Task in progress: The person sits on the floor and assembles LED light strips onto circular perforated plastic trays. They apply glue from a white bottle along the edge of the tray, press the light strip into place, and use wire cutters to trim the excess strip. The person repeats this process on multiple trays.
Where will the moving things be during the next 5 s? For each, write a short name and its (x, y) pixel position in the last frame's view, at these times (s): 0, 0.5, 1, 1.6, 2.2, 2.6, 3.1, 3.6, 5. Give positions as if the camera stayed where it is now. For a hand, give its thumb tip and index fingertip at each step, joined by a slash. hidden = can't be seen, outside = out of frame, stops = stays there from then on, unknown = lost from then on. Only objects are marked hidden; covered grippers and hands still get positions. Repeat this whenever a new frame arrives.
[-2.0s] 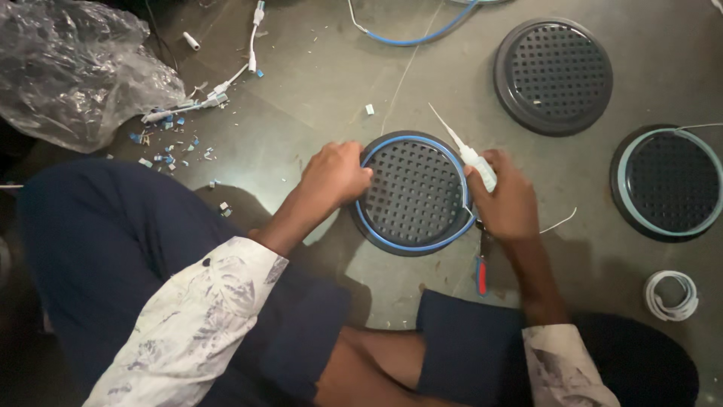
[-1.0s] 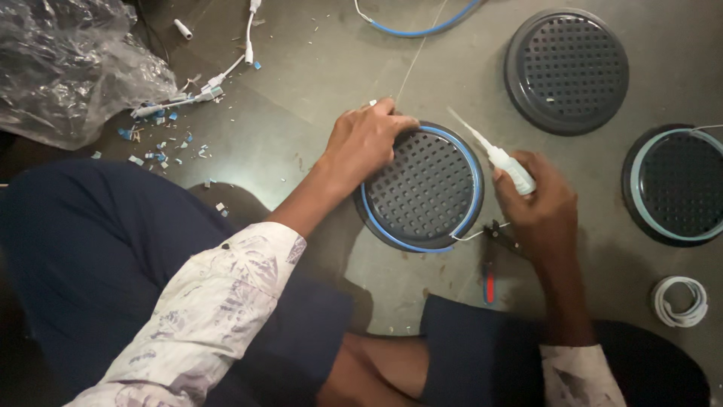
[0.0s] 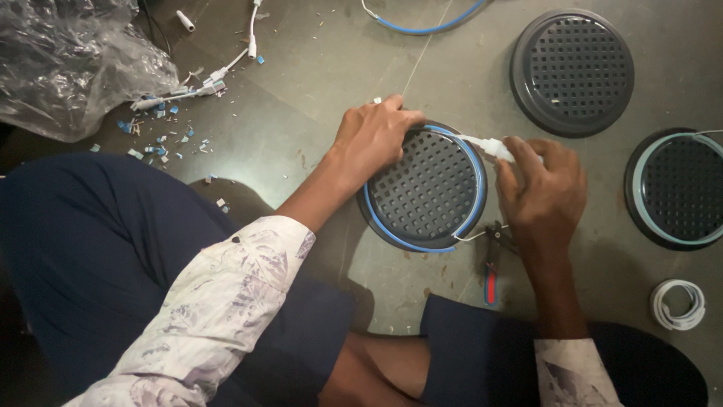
white glue bottle with long nozzle: (503, 151) (507, 152) (521, 158) (490, 163) (503, 171) (506, 157) (495, 147) (498, 144) (490, 164)
left hand: (393, 138)/(423, 120) (394, 136)/(421, 121) (393, 137)/(417, 124) (375, 155)/(360, 145) (390, 126)/(411, 116) (388, 126)/(414, 117) (387, 134)/(413, 116) (388, 130)/(412, 116) (382, 134)/(375, 125)
right hand: (500, 163)/(513, 145) (505, 165)/(518, 148) (511, 163)/(525, 145) (480, 163)/(492, 154) (495, 175)/(508, 167) (501, 166)/(512, 147) (493, 159)/(504, 136) (493, 157)/(506, 138) (482, 166)/(489, 156)

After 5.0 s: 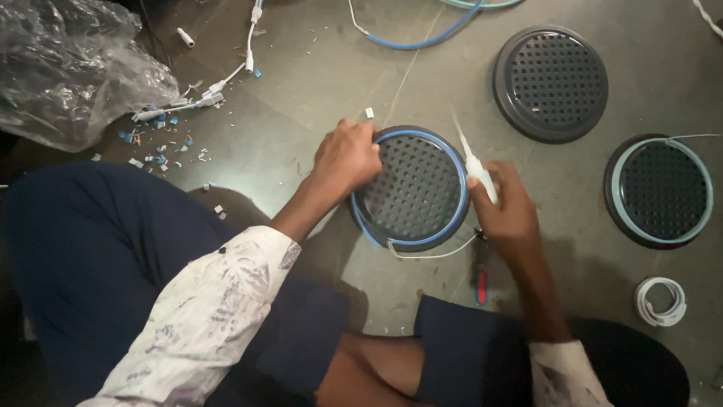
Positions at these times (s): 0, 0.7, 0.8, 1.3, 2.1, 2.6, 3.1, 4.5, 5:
white glue bottle with long nozzle: (480, 177) (490, 175) (490, 172) (483, 163) (488, 162) (501, 171) (473, 179) (498, 178) (492, 173)
left hand: (376, 148)/(369, 138) (381, 139)/(396, 133) (381, 136)/(398, 134) (383, 135)/(398, 134) (384, 135)/(400, 132) (383, 137)/(395, 135) (373, 161)/(359, 146) (391, 142)/(420, 131) (391, 144)/(420, 131)
right hand: (472, 180)/(479, 169) (481, 178)/(492, 160) (483, 180)/(496, 160) (479, 177)/(488, 153) (483, 175)/(495, 159) (491, 177)/(501, 161) (462, 175)/(474, 164) (492, 187)/(507, 168) (491, 186)/(501, 165)

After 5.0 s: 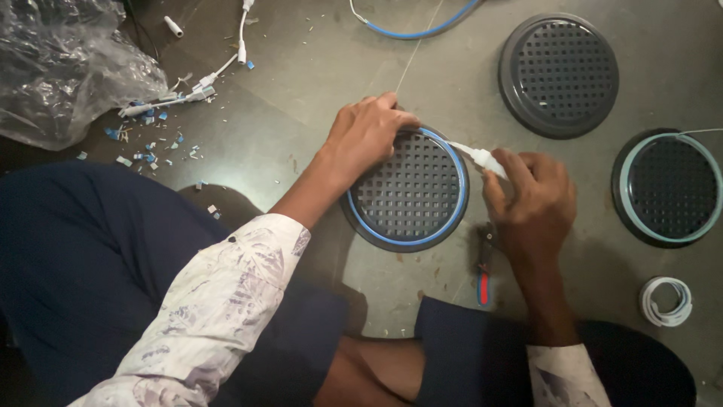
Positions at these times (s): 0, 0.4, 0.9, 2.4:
white glue bottle with long nozzle: (491, 163) (490, 162) (519, 165) (505, 181)
right hand: (490, 176)/(500, 154) (490, 175)/(500, 154) (506, 168)/(522, 155) (493, 181)/(509, 168)

